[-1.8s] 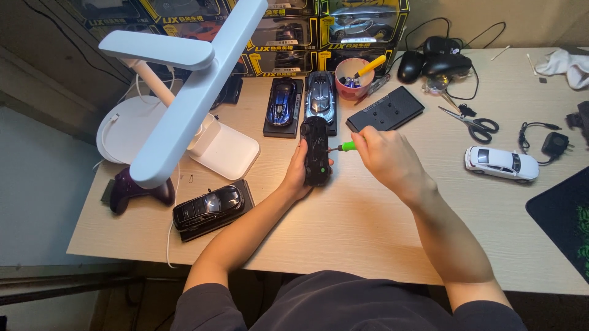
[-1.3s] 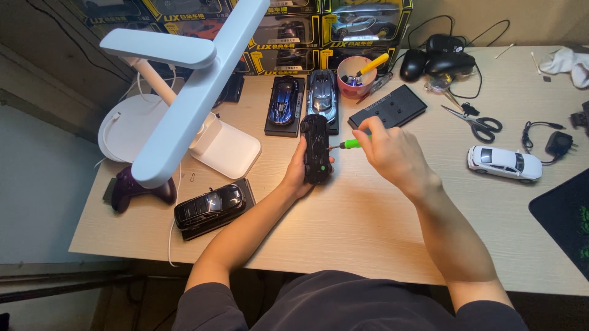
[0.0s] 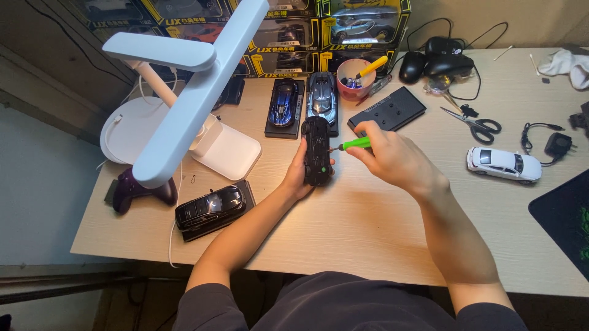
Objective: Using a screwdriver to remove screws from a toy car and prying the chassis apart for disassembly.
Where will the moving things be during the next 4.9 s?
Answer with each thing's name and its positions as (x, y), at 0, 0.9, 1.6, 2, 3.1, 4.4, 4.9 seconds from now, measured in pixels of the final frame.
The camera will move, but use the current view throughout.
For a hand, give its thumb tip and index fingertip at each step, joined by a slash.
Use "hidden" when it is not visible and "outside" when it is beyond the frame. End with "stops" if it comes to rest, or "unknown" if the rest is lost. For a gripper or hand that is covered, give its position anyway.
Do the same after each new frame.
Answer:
purple toy car with black chassis: (317, 151) (317, 151) (317, 150) (317, 152) (331, 159) (323, 163) (324, 162)
green screwdriver: (357, 143) (358, 142) (357, 143) (357, 145) (397, 114) (365, 127) (366, 128)
left hand: (302, 137)/(331, 147) (305, 139)/(324, 143) (302, 139)/(328, 147) (301, 137)/(330, 146) (335, 175)/(334, 147) (309, 146)/(337, 153) (310, 147)/(338, 153)
right hand: (354, 150)/(359, 135) (361, 144)/(358, 128) (361, 146)/(358, 130) (361, 147)/(359, 131) (406, 115)/(410, 105) (374, 123)/(377, 125) (373, 124)/(376, 125)

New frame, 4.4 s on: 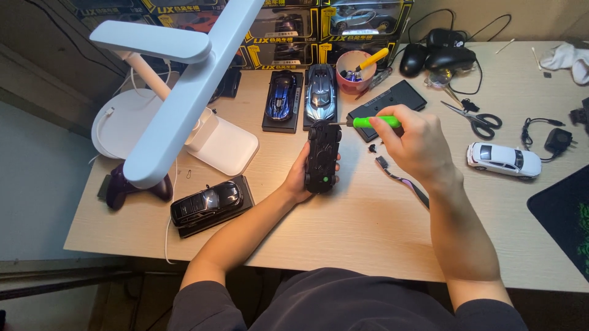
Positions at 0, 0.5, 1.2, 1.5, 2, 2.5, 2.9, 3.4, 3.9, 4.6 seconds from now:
purple toy car with black chassis: (322, 158) (324, 157) (312, 148) (309, 147) stops
green screwdriver: (367, 122) (368, 123) (366, 125) (359, 146) (345, 162) (344, 161) (336, 168) stops
left hand: (308, 141)/(337, 148) (310, 141)/(338, 148) (294, 135)/(323, 137) (289, 134)/(320, 136) (287, 133)/(317, 134) (284, 135)/(314, 137) (287, 136)/(314, 137) stops
right hand: (376, 118)/(379, 120) (375, 119)/(378, 120) (376, 119)/(379, 120) (364, 143)/(364, 141) (344, 159)/(344, 156) (342, 156)/(347, 156) (334, 169)/(340, 170) (340, 170)/(342, 154) (341, 162)/(349, 161) (341, 162)/(343, 154)

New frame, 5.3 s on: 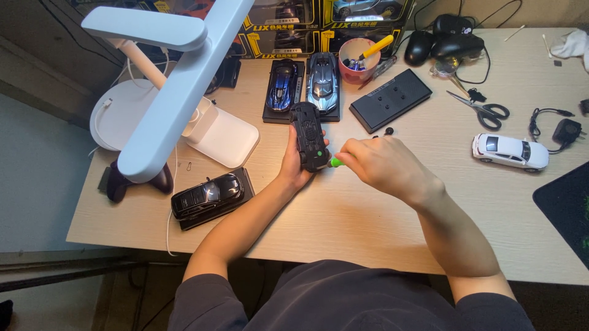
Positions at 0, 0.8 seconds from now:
right hand: (339, 157)/(350, 155) (351, 165)/(345, 138)

